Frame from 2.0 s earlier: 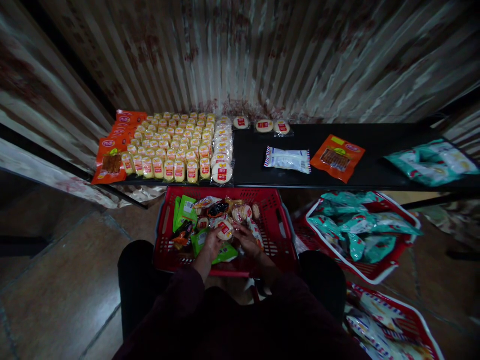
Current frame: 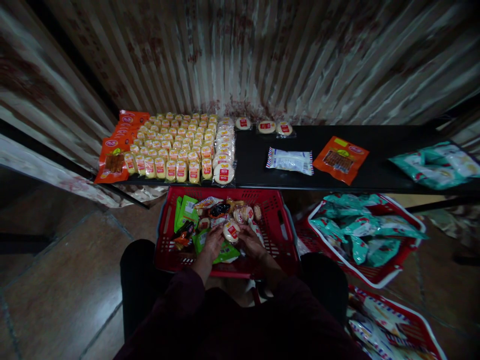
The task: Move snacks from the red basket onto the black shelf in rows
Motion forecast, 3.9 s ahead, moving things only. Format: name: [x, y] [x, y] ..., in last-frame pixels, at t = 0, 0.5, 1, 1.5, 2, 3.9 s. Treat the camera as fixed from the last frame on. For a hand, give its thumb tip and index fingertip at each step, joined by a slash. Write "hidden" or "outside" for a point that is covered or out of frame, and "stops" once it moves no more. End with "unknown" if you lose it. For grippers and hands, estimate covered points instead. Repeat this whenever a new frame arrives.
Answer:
round white wrapped cake with red label: [232, 232] [228, 234] [230, 229] [227, 229] [225, 227] [216, 225]
right hand: [237, 233]/[238, 227] [236, 233]/[235, 230] [238, 230]/[238, 226] [235, 229]/[235, 223] [232, 226]/[232, 220] [224, 234]/[223, 226]

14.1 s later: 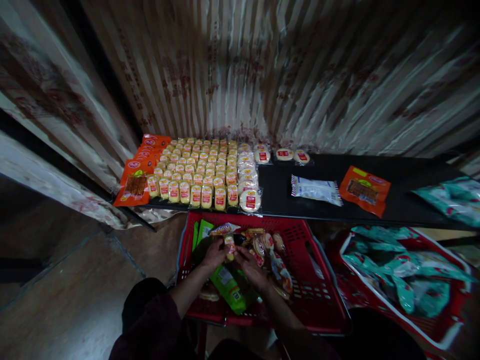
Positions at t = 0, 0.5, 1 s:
left hand: [232, 245]/[231, 244] [232, 243]/[233, 243] [229, 233]/[232, 233]
right hand: [234, 251]/[231, 250] [237, 247]/[235, 241] [234, 243]/[232, 241]

